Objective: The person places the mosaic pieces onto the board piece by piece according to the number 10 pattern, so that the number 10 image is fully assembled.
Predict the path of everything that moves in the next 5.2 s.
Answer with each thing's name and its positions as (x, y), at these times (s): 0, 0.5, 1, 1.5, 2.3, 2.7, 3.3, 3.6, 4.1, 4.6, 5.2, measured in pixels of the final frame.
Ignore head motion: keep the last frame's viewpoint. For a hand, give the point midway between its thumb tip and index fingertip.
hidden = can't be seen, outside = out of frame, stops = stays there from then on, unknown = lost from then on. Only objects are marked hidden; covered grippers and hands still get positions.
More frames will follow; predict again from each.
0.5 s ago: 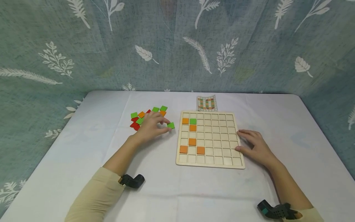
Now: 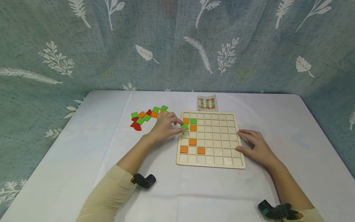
green square tile: (185, 126) (193, 132) stops
green square tile: (147, 118) (147, 118) (147, 118) (147, 118) (147, 118) (147, 118) (149, 120) (153, 124) (157, 130) (159, 133) (176, 138)
left hand: (177, 128) (187, 134) (186, 134) (182, 133) (150, 124) (140, 119) (142, 121) (145, 126) (149, 131) (152, 134) (169, 140)

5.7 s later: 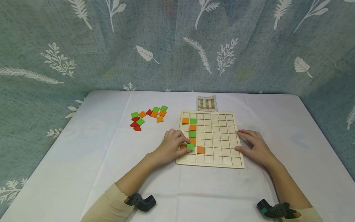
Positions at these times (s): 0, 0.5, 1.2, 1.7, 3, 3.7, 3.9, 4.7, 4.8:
red quarter-circle tile: (138, 128) (138, 128) (138, 128) hidden (140, 131) (157, 134) (165, 135) (185, 141) (188, 141)
left hand: (183, 147) (185, 150) (170, 141) (147, 135) (136, 132) (153, 136) (160, 137) (180, 142) (183, 143)

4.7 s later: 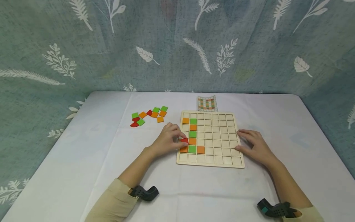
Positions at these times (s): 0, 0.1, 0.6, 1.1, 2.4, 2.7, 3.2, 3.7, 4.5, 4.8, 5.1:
red quarter-circle tile: (185, 141) (188, 142) (204, 147) (208, 151) stops
green square tile: (141, 122) (141, 122) (141, 122) (141, 122) (141, 122) (141, 122) (141, 122) (141, 122) (146, 127) (156, 128) (168, 131)
left hand: (180, 142) (183, 143) (199, 148) (204, 152) (196, 142) (182, 138) (154, 132) (138, 124) (141, 128) (153, 129) (165, 132)

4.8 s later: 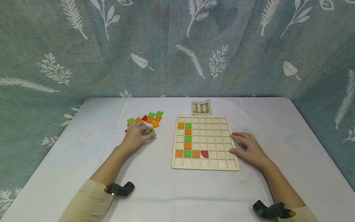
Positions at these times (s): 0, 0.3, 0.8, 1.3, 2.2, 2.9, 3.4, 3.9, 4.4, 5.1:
green square tile: (151, 132) (163, 135) (185, 138) (200, 143) (204, 146) stops
orange square tile: (155, 124) (155, 124) (155, 124) (155, 124) (155, 124) (155, 124) (155, 124) (155, 124) (158, 125) (171, 125)
left hand: (148, 133) (160, 136) (182, 139) (197, 144) (199, 145) (176, 136) (159, 129) (149, 124) (151, 127) (163, 127)

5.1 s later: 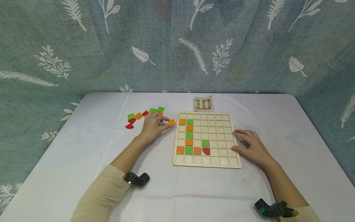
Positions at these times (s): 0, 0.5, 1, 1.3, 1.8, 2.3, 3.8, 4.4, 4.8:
orange square tile: (172, 122) (183, 125) (199, 133) (208, 141) (215, 152) stops
left hand: (164, 124) (176, 127) (191, 135) (199, 142) (208, 153) (207, 151) (163, 129) (137, 123) (126, 123)

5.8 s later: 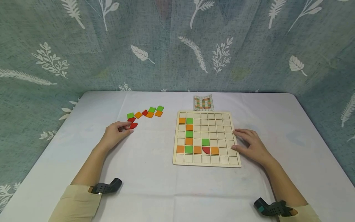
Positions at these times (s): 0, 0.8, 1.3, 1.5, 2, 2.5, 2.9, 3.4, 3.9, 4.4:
red quarter-circle tile: (134, 126) (146, 130) (157, 132) (161, 132) (176, 133) (189, 136) (201, 139) (217, 146) (223, 151) (223, 150)
left hand: (126, 127) (137, 132) (147, 134) (153, 134) (166, 134) (180, 137) (191, 141) (208, 147) (214, 153) (214, 150)

